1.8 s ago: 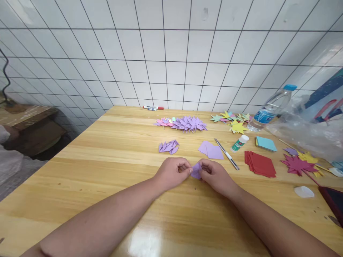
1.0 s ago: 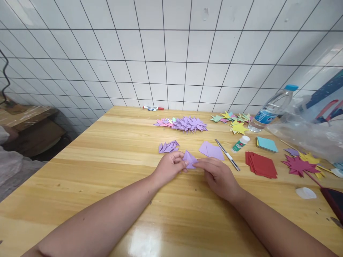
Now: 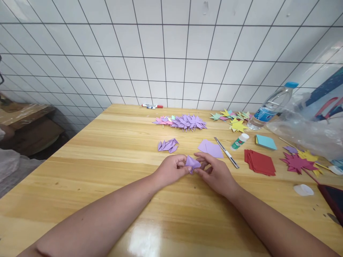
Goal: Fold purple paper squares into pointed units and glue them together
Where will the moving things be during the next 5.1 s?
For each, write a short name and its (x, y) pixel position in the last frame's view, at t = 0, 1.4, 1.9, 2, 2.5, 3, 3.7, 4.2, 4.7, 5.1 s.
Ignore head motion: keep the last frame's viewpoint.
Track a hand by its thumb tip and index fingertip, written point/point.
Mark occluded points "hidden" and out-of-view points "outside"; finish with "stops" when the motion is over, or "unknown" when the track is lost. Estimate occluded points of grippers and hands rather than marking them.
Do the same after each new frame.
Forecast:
left hand: (194, 169)/(192, 170) (192, 170)/(193, 169) (192, 169)/(193, 163) (192, 168)/(193, 163) (194, 169)/(192, 162) (195, 169)/(194, 163) (194, 167)/(193, 163) (195, 167)/(192, 165) (194, 166)/(191, 160) (196, 169)/(195, 166)
right hand: (197, 169)/(195, 155) (198, 169)/(195, 169) (197, 170)/(192, 165) (197, 170)/(192, 164) (196, 166)/(194, 167) (194, 167)/(197, 169) (195, 166)/(194, 164) (194, 165)/(197, 165) (195, 164)/(194, 162) (196, 163)/(200, 167)

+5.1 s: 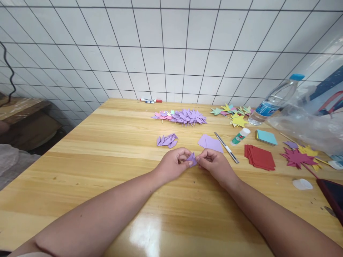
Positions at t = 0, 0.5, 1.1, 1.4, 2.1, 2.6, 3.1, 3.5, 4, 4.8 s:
left hand: (195, 163)/(194, 160) (194, 163)/(191, 157) (193, 164)/(192, 152) (192, 163)/(190, 148) (191, 167)/(190, 169) (192, 162)/(191, 161) (190, 164)/(192, 162) (190, 157)/(191, 158) (191, 159)/(194, 158) (190, 160)/(193, 160)
right hand: (195, 158)/(199, 162) (195, 159)/(195, 163) (194, 162)/(196, 164) (194, 163)/(195, 164) (199, 161)/(192, 159) (198, 161)/(196, 164) (197, 161)/(193, 161) (205, 161)/(192, 159) (200, 161)/(193, 161) (197, 161)/(195, 161)

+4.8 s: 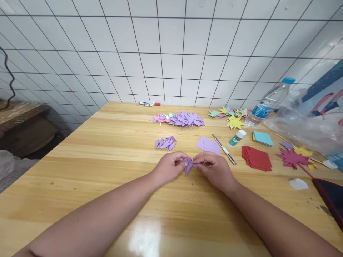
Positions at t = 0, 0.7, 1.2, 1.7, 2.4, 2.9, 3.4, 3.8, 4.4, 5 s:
left hand: (189, 163)/(191, 162) (190, 163)/(191, 162) (190, 160)/(189, 158) (190, 160)/(190, 161) (192, 163)/(192, 163) (192, 166)/(193, 159) (193, 167)/(191, 158) (191, 162)/(191, 155) (191, 163)/(189, 162) (192, 168)/(189, 171)
right hand: (195, 163)/(193, 163) (194, 164)/(193, 164) (196, 162)/(194, 154) (198, 162)/(193, 164) (195, 163)/(192, 162) (195, 164)/(189, 164) (196, 165)/(190, 166) (198, 166)/(191, 167) (192, 163)/(192, 166) (192, 165)/(191, 163)

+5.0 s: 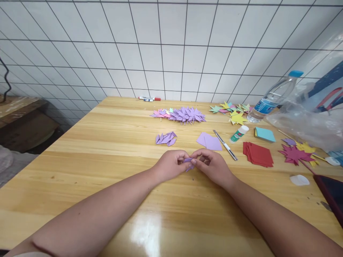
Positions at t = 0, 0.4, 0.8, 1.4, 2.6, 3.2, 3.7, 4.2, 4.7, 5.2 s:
purple folded paper unit: (189, 161) (190, 159) (189, 156) (194, 158) (196, 153) (195, 153) (195, 154) (198, 149) (192, 155) (193, 154)
left hand: (193, 164)/(190, 167) (193, 162)/(189, 163) (194, 163)/(192, 153) (193, 165)/(196, 146) (194, 157)/(194, 165) (193, 159)/(190, 160) (191, 159)/(190, 161) (193, 159)/(192, 159) (194, 158)/(192, 162) (193, 159)/(193, 158)
right hand: (193, 161)/(192, 159) (194, 156)/(194, 158) (194, 156)/(198, 161) (196, 154)/(198, 160) (200, 150)/(200, 153) (200, 149)/(200, 154) (199, 152)/(200, 157) (202, 147)/(203, 152) (196, 154)/(198, 157) (198, 152)/(199, 156)

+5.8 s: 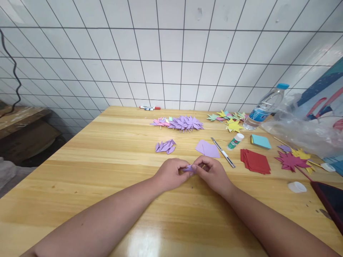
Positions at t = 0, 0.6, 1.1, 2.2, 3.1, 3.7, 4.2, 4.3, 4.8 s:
purple folded paper unit: (188, 169) (187, 162) (191, 173) stops
green and white glue stick: (236, 141) (236, 141) (233, 141) (211, 165) (202, 169) (200, 166) (200, 165) (200, 165) (202, 161)
left hand: (193, 172)/(188, 177) (189, 165)/(188, 166) (188, 176)/(190, 168) (204, 200)/(200, 178) (205, 201)/(200, 177) stops
right hand: (192, 165)/(194, 169) (218, 150)/(221, 143) (228, 143)/(233, 139) (207, 160)/(207, 163) (197, 168)/(200, 168) (194, 167)/(197, 165) (192, 166)/(195, 163) (192, 166)/(196, 163) (198, 162)/(199, 159)

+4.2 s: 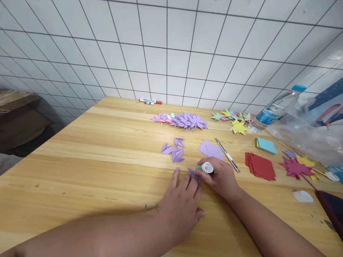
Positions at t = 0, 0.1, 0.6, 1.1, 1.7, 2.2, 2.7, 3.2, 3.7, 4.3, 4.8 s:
green and white glue stick: (204, 168) (204, 169) (206, 165) (207, 174) (213, 180) (245, 140) (240, 142) stops
purple folded paper unit: (178, 156) (178, 156) (178, 156) (178, 156) (178, 156) (178, 156) (178, 156) (178, 156) (198, 154) (211, 174) (212, 167)
right hand: (196, 170)/(199, 166) (196, 170)/(199, 166) (203, 165)/(203, 162) (201, 172)/(204, 173) (205, 178)/(208, 179) (244, 141)/(243, 138) (235, 144)/(239, 139) (194, 162)/(192, 160) (199, 160)/(203, 159) (217, 172)/(216, 177) (218, 168)/(214, 167)

